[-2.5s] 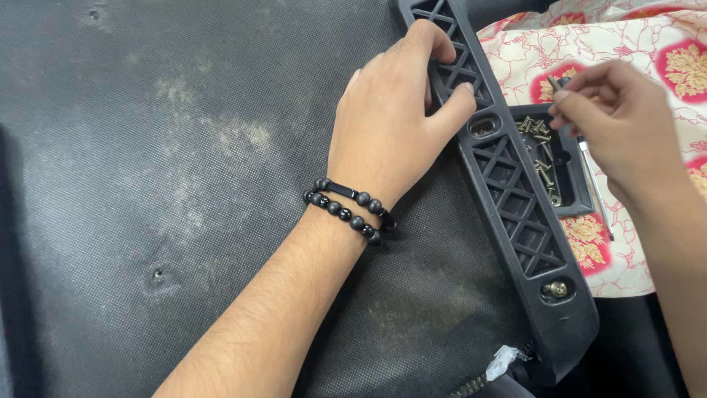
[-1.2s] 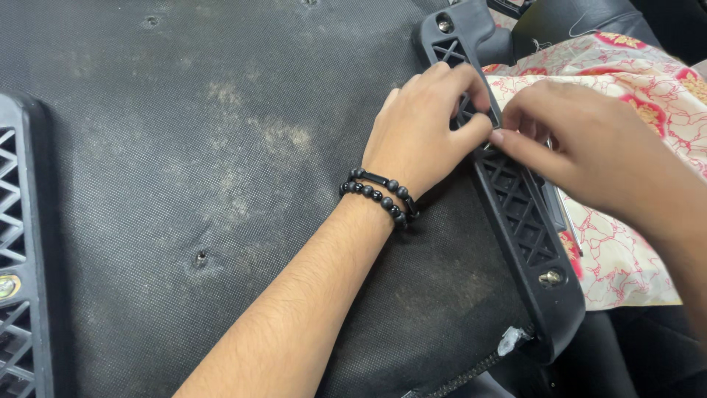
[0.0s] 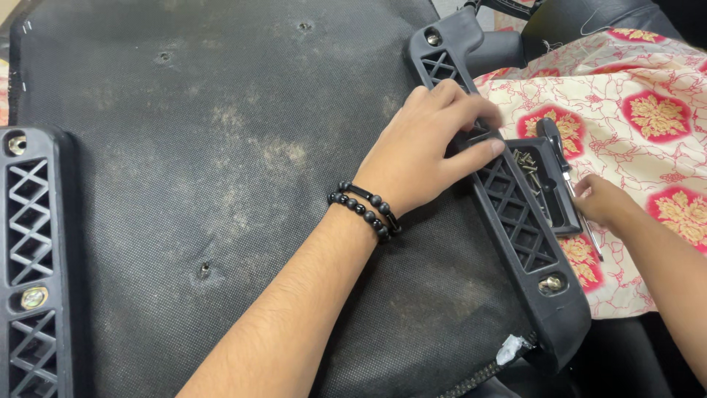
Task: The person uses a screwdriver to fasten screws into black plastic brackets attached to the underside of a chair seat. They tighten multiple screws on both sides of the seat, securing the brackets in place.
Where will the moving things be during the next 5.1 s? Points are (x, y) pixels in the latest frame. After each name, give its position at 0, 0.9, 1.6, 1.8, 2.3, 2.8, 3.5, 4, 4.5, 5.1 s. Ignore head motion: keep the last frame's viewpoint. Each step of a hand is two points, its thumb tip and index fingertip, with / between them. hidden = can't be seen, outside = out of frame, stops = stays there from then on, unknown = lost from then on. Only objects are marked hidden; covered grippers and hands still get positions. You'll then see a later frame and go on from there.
long screwdriver with black handle: (567, 177) (649, 41) (699, 16) outside outside (616, 16) (455, 43) (406, 112) (441, 99) (504, 91)
left hand: (494, 149)/(494, 125) (472, 142)/(503, 131) (491, 155)/(489, 132) (494, 161)/(490, 133) (500, 144)/(489, 129) (493, 144)/(497, 127) (490, 147)/(483, 120) (489, 145)/(482, 124) (496, 144)/(484, 125) (495, 138)/(491, 127)
right hand: (572, 204)/(578, 197) (617, 49)/(616, 51) (616, 15)/(646, 29) (599, 18)/(645, 27) (566, 76)/(552, 51) (530, 87)/(543, 86) (507, 86)/(520, 87) (495, 88)/(524, 90) (501, 103)/(498, 99) (509, 105)/(513, 97)

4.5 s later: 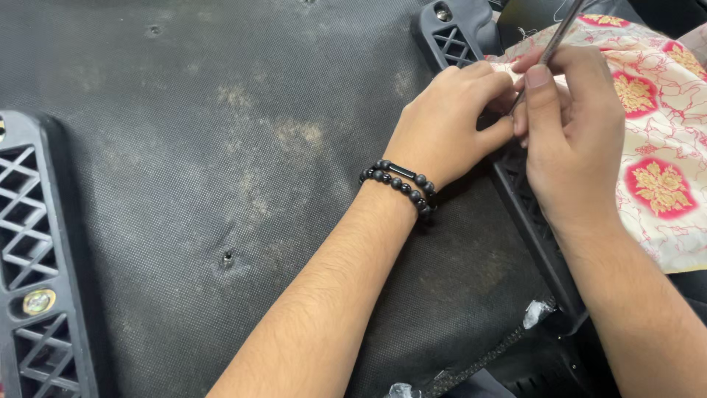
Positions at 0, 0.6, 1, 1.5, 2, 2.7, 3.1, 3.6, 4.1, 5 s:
long screwdriver with black handle: (561, 31) (602, 18) (593, 12) (631, 11) outside outside outside outside outside outside
left hand: (519, 117)/(505, 99) (517, 112)/(511, 102) (523, 129)/(511, 97) (524, 119)/(516, 82) (525, 110)/(512, 91) (528, 109)/(511, 104) (529, 104)/(519, 94) (532, 104)/(526, 84) (510, 108)/(514, 79) (507, 129)/(523, 81)
right hand: (533, 72)/(526, 70) (540, 74)/(540, 68) (545, 68)/(564, 64) (550, 61)/(584, 61) (544, 63)/(549, 58) (578, 54)/(565, 42) (572, 45)/(588, 44) (576, 41)/(590, 47) (577, 33)/(571, 30) (590, 24)/(588, 11)

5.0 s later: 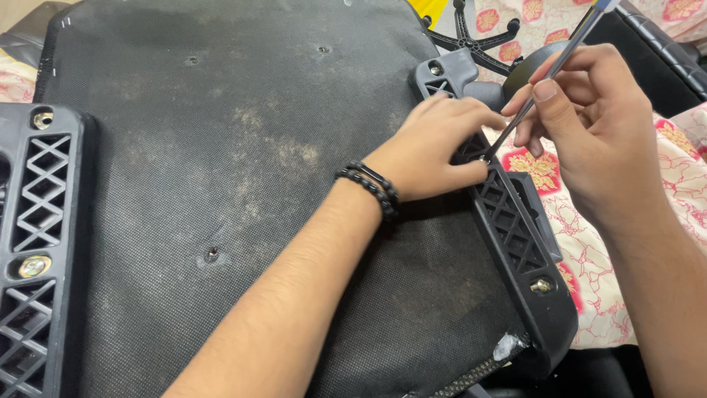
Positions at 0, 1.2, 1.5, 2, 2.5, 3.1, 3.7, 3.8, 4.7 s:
long screwdriver with black handle: (569, 50) (574, 53) (569, 56) (550, 72) (548, 79) (556, 72) (562, 63) (560, 64) (574, 61)
left hand: (486, 167)/(501, 128) (447, 192)/(484, 136) (450, 189)/(482, 130) (495, 177)/(500, 129) (507, 143)/(501, 127) (511, 136)/(505, 117) (505, 139)/(501, 129) (509, 138)/(500, 128) (507, 139)/(513, 121)
right hand: (543, 86)/(545, 76) (534, 80)/(550, 77) (530, 77)/(548, 79) (520, 71)/(526, 71) (535, 90)/(530, 82) (533, 102)/(539, 85) (534, 104)/(538, 94) (523, 91)/(537, 93) (547, 84)/(550, 72)

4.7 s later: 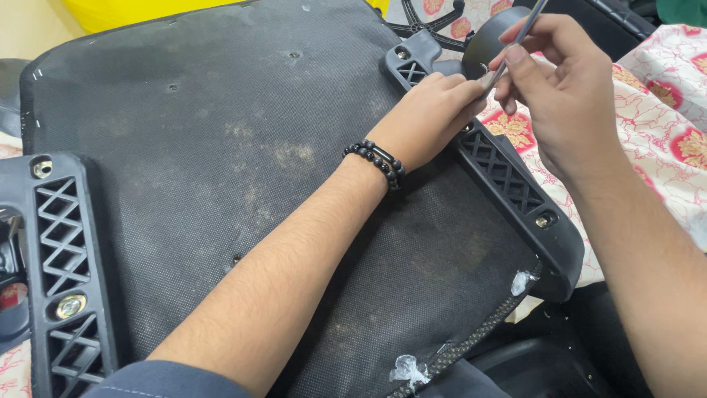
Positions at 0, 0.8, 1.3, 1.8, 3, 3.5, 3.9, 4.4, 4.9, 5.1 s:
long screwdriver with black handle: (529, 22) (519, 25) (513, 29) (530, 27) (525, 28) (516, 31) (510, 38) (502, 45) outside outside
left hand: (482, 108)/(484, 90) (484, 102)/(478, 94) (484, 103)/(477, 96) (483, 104)/(486, 87) (481, 105)/(468, 98) (481, 109)/(471, 104) (479, 108)/(468, 104) (490, 98)/(467, 103) (495, 100)/(478, 101) (497, 88)/(482, 85)
right hand: (510, 48)/(510, 37) (516, 49)/(511, 26) (512, 49)/(507, 29) (521, 45)/(514, 36) (514, 32)/(513, 37) (512, 25)/(511, 29) unknown

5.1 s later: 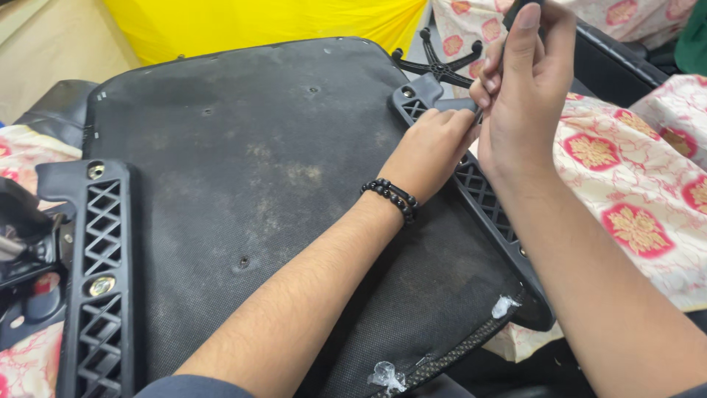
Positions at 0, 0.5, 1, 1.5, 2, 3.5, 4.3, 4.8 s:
long screwdriver with black handle: (508, 39) (503, 40) (503, 46) (507, 37) (508, 40) (495, 68) (515, 50) (510, 41)
left hand: (478, 132)/(465, 128) (472, 136)/(461, 133) (482, 135)/(465, 132) (479, 138)/(467, 135) (479, 140)/(458, 140) (477, 142)/(477, 132) (478, 133)/(471, 125) (484, 132)/(462, 127)
right hand: (535, 12)/(509, 18) (535, 23)/(494, 42) (548, 14)/(497, 52) (547, 8)/(507, 39) outside/(498, 40) (523, 11)/(528, 46) outside/(529, 21) outside/(519, 30)

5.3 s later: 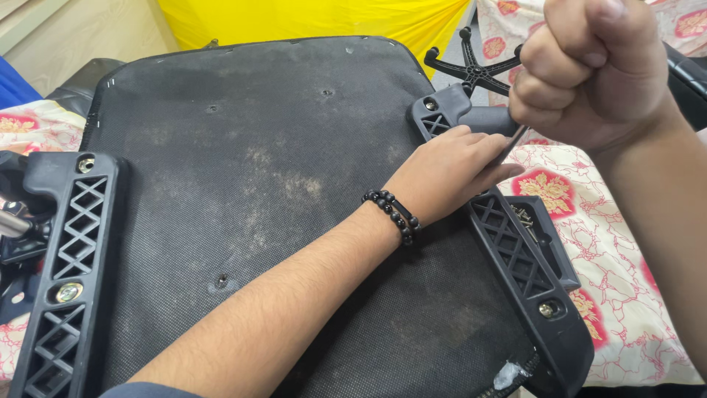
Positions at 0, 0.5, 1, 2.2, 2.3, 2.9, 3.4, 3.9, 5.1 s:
long screwdriver with black handle: (552, 88) (527, 77) (543, 98) (522, 93) (558, 115) (694, 253) outside (692, 230) (683, 223)
left hand: (516, 171)/(496, 159) (511, 178)/(483, 166) (500, 180)/(494, 167) (480, 190)/(495, 168) (486, 188)/(497, 146) (533, 277)/(549, 255) (591, 307)/(559, 278) (572, 307)/(551, 287) (574, 319)/(549, 288)
right hand: outside/(588, 56) outside/(544, 51) (569, 29)/(578, 76) (540, 11)/(527, 47) (625, 11)/(586, 67) outside outside/(696, 221) outside/(672, 214) outside/(686, 189)

